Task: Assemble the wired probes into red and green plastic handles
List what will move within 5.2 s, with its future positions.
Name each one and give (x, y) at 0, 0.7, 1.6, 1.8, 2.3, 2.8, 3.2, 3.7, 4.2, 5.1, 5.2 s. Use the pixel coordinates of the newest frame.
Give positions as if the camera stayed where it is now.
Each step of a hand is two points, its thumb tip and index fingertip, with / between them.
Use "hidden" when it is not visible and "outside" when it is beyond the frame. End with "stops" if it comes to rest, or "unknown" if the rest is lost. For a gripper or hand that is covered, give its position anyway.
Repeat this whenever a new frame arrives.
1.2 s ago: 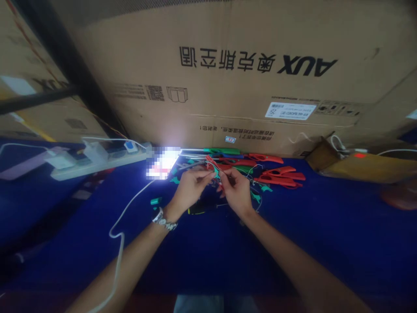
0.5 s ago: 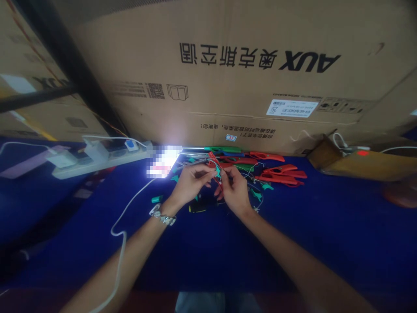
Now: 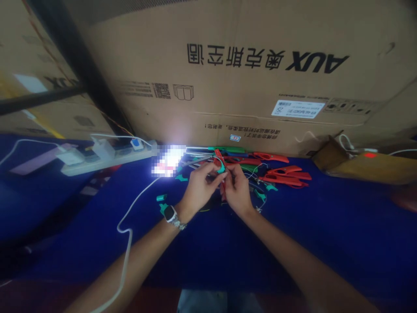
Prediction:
red plastic handle shell: (222, 172) (221, 181) (220, 179) (219, 181) (219, 177) (219, 174) (218, 175) (223, 176) (220, 175) (213, 172) (211, 172)
green plastic trigger: (222, 170) (219, 166) (218, 169) (220, 171) (219, 167) (218, 168) (216, 168) (219, 171) (216, 170) (212, 168) (209, 167)
left hand: (224, 174)/(223, 174) (223, 175)/(220, 177) (221, 174)/(218, 174) (223, 175)/(219, 176) (218, 171)/(218, 171) (215, 172)/(217, 167) (219, 170)/(214, 160) (220, 169)/(215, 166) (218, 160)/(223, 163) (213, 163)/(217, 163) (210, 162)/(214, 162)
right hand: (224, 170)/(224, 174) (226, 162)/(226, 165) (213, 145)/(222, 153) (216, 146)/(221, 152) (223, 170)/(225, 170) (223, 166)/(220, 169) (219, 163)/(222, 166) (218, 164)/(216, 167) (218, 163)/(215, 164) (226, 172)/(221, 162) (227, 178)/(219, 164)

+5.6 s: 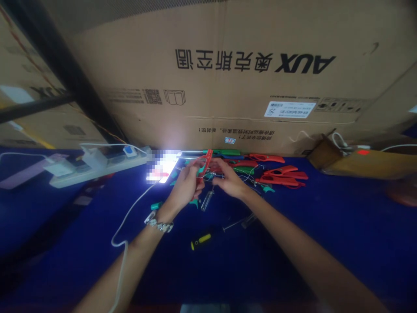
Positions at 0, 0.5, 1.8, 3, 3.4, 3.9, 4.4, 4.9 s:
red plastic handle shell: (205, 170) (203, 168) (204, 171) (202, 171) (200, 171) (195, 172) (200, 162) (202, 159)
wired metal probe tube: hidden (214, 150) (224, 132) (229, 141) (230, 137) (237, 137) (250, 135) (256, 133)
green plastic trigger: (201, 170) (200, 169) (203, 172) (201, 172) (199, 173) (202, 165) (209, 154) (211, 152)
left hand: (201, 165)/(206, 165) (199, 164)/(199, 167) (201, 166)/(205, 172) (208, 173)/(204, 175) (206, 173)/(203, 174) (202, 171)/(192, 171) (218, 177)/(214, 173) (217, 175)/(219, 174)
right hand: (211, 178)/(203, 165) (208, 159)/(210, 156) (207, 150)/(212, 153) (210, 148)/(214, 154) (209, 151)/(213, 158) (213, 147)/(218, 154) (224, 138)/(227, 147) (228, 134)/(231, 144)

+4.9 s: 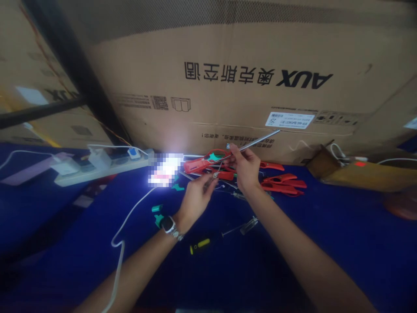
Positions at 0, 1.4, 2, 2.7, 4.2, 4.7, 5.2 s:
red plastic handle shell: (204, 164) (200, 164) (203, 179) stops
wired metal probe tube: (257, 142) (256, 140) (243, 143) (235, 144) (236, 143) stops
green plastic trigger: (214, 158) (211, 158) (208, 171) (206, 173) stops
left hand: (218, 180)/(219, 179) (201, 170)/(187, 160) (207, 177)/(207, 182) (209, 175)/(206, 183) (207, 176)/(200, 178) (205, 173)/(200, 175) (207, 172)/(200, 175)
right hand: (230, 142)/(233, 151) (227, 144)/(230, 151) (219, 154)/(224, 159) (213, 158)/(218, 163) (213, 156)/(215, 162) stops

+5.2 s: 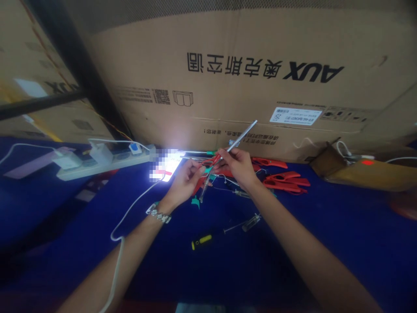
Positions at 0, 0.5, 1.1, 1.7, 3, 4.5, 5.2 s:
red plastic handle shell: (204, 177) (205, 174) (203, 178) (201, 183) (220, 174) stops
wired metal probe tube: (242, 136) (234, 134) (225, 137) (221, 146) hidden hidden hidden
green plastic trigger: (208, 170) (206, 172) (207, 171) (203, 177) (214, 170) (215, 172) (211, 178)
left hand: (209, 168)/(202, 171) (206, 165)/(199, 171) (208, 168)/(202, 172) (208, 166)/(201, 171) (216, 172)/(211, 175) (222, 176)/(218, 176) (225, 178)/(220, 177)
right hand: (215, 149)/(217, 155) (213, 146)/(213, 155) (206, 156)/(210, 160) (205, 156)/(211, 164) (223, 179)/(226, 177) (224, 185)/(224, 175) (224, 184)/(229, 180)

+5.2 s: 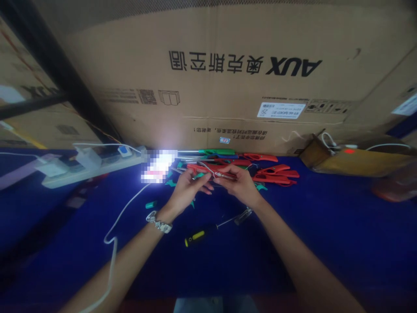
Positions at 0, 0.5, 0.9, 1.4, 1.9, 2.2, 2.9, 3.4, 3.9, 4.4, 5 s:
red plastic handle shell: (212, 172) (211, 173) (209, 175) (207, 175) (207, 174) (208, 173) (208, 173) (207, 173) (204, 172) stops
green plastic trigger: (201, 175) (207, 177) (209, 181) (208, 181) (207, 179) (208, 179) (207, 178) (204, 175) (198, 169) stops
left hand: (214, 175)/(210, 174) (206, 179)/(207, 176) (209, 178)/(210, 174) (209, 178)/(208, 175) (207, 178)/(207, 175) (207, 176)/(205, 175) (207, 176)/(205, 174) (210, 177)/(208, 178) (205, 172)/(202, 174) stops

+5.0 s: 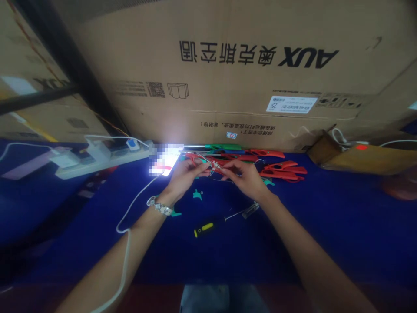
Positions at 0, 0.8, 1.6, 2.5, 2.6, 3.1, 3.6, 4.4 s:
red plastic handle shell: (211, 165) (209, 164) (214, 166) (214, 169) (215, 170) (214, 169) (217, 170) (221, 167)
left hand: (212, 164)/(209, 167) (212, 164)/(207, 167) (212, 162)/(209, 165) (219, 165)/(212, 168) (219, 165)/(211, 167) (216, 162)/(209, 164) (223, 169)/(218, 171) (207, 155)/(212, 165)

